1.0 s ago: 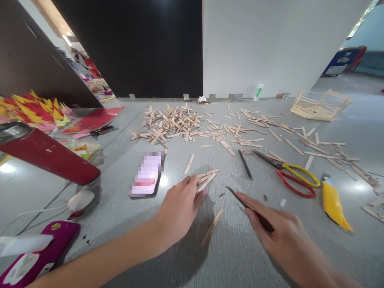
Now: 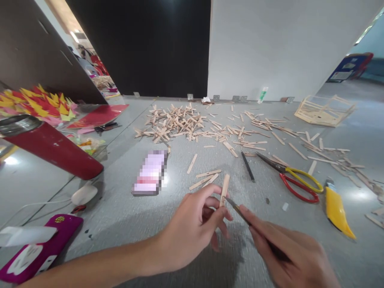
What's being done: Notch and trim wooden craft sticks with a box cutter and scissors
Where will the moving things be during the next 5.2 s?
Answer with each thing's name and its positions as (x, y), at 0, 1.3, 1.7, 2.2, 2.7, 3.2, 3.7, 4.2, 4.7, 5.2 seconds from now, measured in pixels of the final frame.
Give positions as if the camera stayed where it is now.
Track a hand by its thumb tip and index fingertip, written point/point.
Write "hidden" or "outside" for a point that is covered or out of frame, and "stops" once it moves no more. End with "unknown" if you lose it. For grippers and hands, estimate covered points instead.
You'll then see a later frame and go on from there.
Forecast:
slim metal craft knife: (252, 225) (234, 218) (238, 219) (240, 214) (240, 213) (246, 205) (236, 206) (234, 204) (235, 210) (236, 214)
left hand: (234, 207)/(228, 209) (220, 208)/(222, 203) (219, 206)/(221, 204) (219, 208)/(223, 201) (219, 208)/(223, 204) (223, 208)/(226, 193) (224, 205)/(227, 202) (221, 207)/(226, 202) (220, 214)/(228, 201) (221, 218)/(229, 204)
right hand: (257, 235)/(240, 209) (240, 235)/(221, 211) (240, 225)/(221, 207) (236, 215)/(221, 206) (235, 220)/(219, 211) (242, 203)/(233, 202) (226, 218)/(234, 229) (227, 216)/(237, 222) (226, 221)/(236, 228) (221, 228)/(226, 232)

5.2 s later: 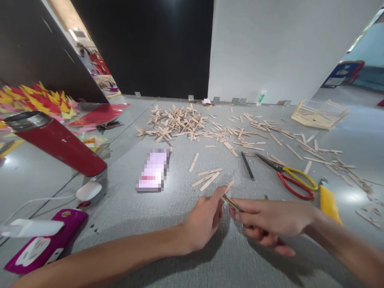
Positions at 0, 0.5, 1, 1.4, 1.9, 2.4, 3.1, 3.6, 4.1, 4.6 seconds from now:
slim metal craft knife: (238, 209) (237, 222) (236, 201) (233, 196) (233, 205) (234, 199) (246, 213) (261, 190) (257, 189) (262, 189)
notched wooden craft stick: (226, 191) (224, 190) (225, 189) (224, 184) (226, 191) (226, 189) (219, 181) (238, 175) (246, 182) (228, 174)
left hand: (223, 214)/(230, 201) (223, 207)/(229, 186) (219, 195)/(214, 176) (219, 193)/(217, 204) (221, 201)/(217, 215) (217, 197)/(221, 208) (214, 186)/(217, 199) (233, 185)/(233, 203) (232, 190)/(231, 215) (231, 187)/(225, 196)
right hand: (224, 221)/(228, 226) (221, 222)/(222, 226) (234, 206)/(238, 218) (228, 203)/(234, 217) (230, 212)/(237, 222) (232, 204)/(240, 214) (234, 220)/(238, 236) (250, 195)/(252, 197) (248, 197)/(249, 200) (256, 198)/(247, 199)

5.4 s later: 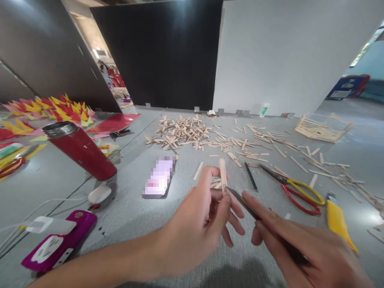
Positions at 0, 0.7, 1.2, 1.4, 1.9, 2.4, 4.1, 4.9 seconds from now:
slim metal craft knife: (261, 220) (236, 208) (241, 203) (247, 204) (234, 203) (224, 203) hidden (246, 207)
notched wooden craft stick: (224, 181) (221, 185) (220, 182) (228, 188) (220, 185) (215, 191) (216, 191) (222, 190)
left hand: (238, 192)/(229, 193) (228, 194)/(229, 186) (230, 192)/(230, 184) (231, 200)/(238, 194) (228, 199)/(230, 187) (230, 204)/(227, 192) (223, 205)/(224, 191) (225, 199)/(229, 192)
right hand: (266, 229)/(246, 195) (264, 238)/(237, 200) (258, 225)/(230, 195) (277, 229)/(237, 204) (247, 224)/(233, 222) (239, 226)/(224, 215) unknown

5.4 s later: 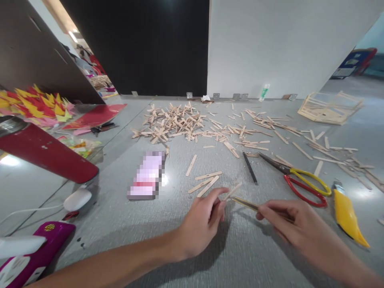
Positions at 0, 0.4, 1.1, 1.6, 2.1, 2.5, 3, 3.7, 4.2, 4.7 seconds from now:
slim metal craft knife: (258, 209) (257, 216) (265, 222) (259, 221) (258, 221) (256, 222) (250, 220) (245, 216) stops
notched wooden craft stick: (230, 193) (232, 204) (230, 210) stops
left hand: (226, 203)/(230, 196) (226, 208)/(221, 218) (229, 207)/(221, 221) (226, 209)/(222, 223) (227, 209)/(220, 224) (226, 208)/(220, 222) (224, 209)/(223, 218) (224, 209)/(220, 217) stops
right hand: (252, 208)/(261, 231) (259, 212)/(266, 236) (274, 231)/(262, 224) (284, 239)/(254, 217) (301, 239)/(260, 216) (300, 243)/(256, 219) (276, 224)/(262, 225) (269, 221)/(250, 219) (263, 213)/(250, 215) (257, 211)/(251, 216)

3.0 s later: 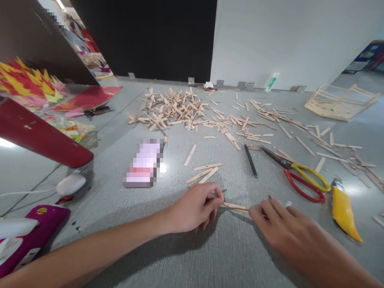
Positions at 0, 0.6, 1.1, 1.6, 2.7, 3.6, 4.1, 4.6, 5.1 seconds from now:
slim metal craft knife: (247, 212) (242, 208) (241, 205) (241, 205) (249, 192) (231, 202) (228, 198) (233, 194) (238, 190)
notched wooden craft stick: (232, 206) (229, 206) (230, 204) (230, 204) (236, 181) (227, 181) (223, 182) (225, 179) (228, 179)
left hand: (222, 200)/(220, 209) (222, 200)/(217, 208) (226, 200)/(216, 207) (224, 201)/(217, 209) (218, 181)/(224, 181) (211, 203)/(223, 196) (214, 204)/(222, 207) (219, 198)/(225, 203) (223, 202)/(228, 200)
right hand: (274, 218)/(259, 217) (265, 213)/(246, 211) (260, 206)/(247, 206) (255, 204)/(248, 208) (253, 200)/(252, 218) (224, 201)/(233, 225) (227, 205)/(236, 221) unknown

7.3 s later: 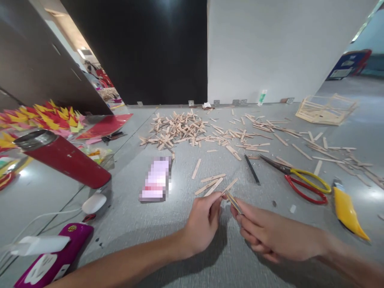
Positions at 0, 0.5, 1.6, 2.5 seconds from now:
slim metal craft knife: (235, 206) (236, 198) (258, 174) (261, 180)
notched wooden craft stick: (227, 190) (230, 187) (227, 208) (238, 195)
left hand: (222, 199)/(227, 210) (227, 199)/(231, 209) (244, 201)/(232, 197) (233, 200)/(241, 202)
right hand: (234, 214)/(236, 226) (231, 205)/(242, 221) (260, 175)/(273, 189) (255, 184)/(267, 192)

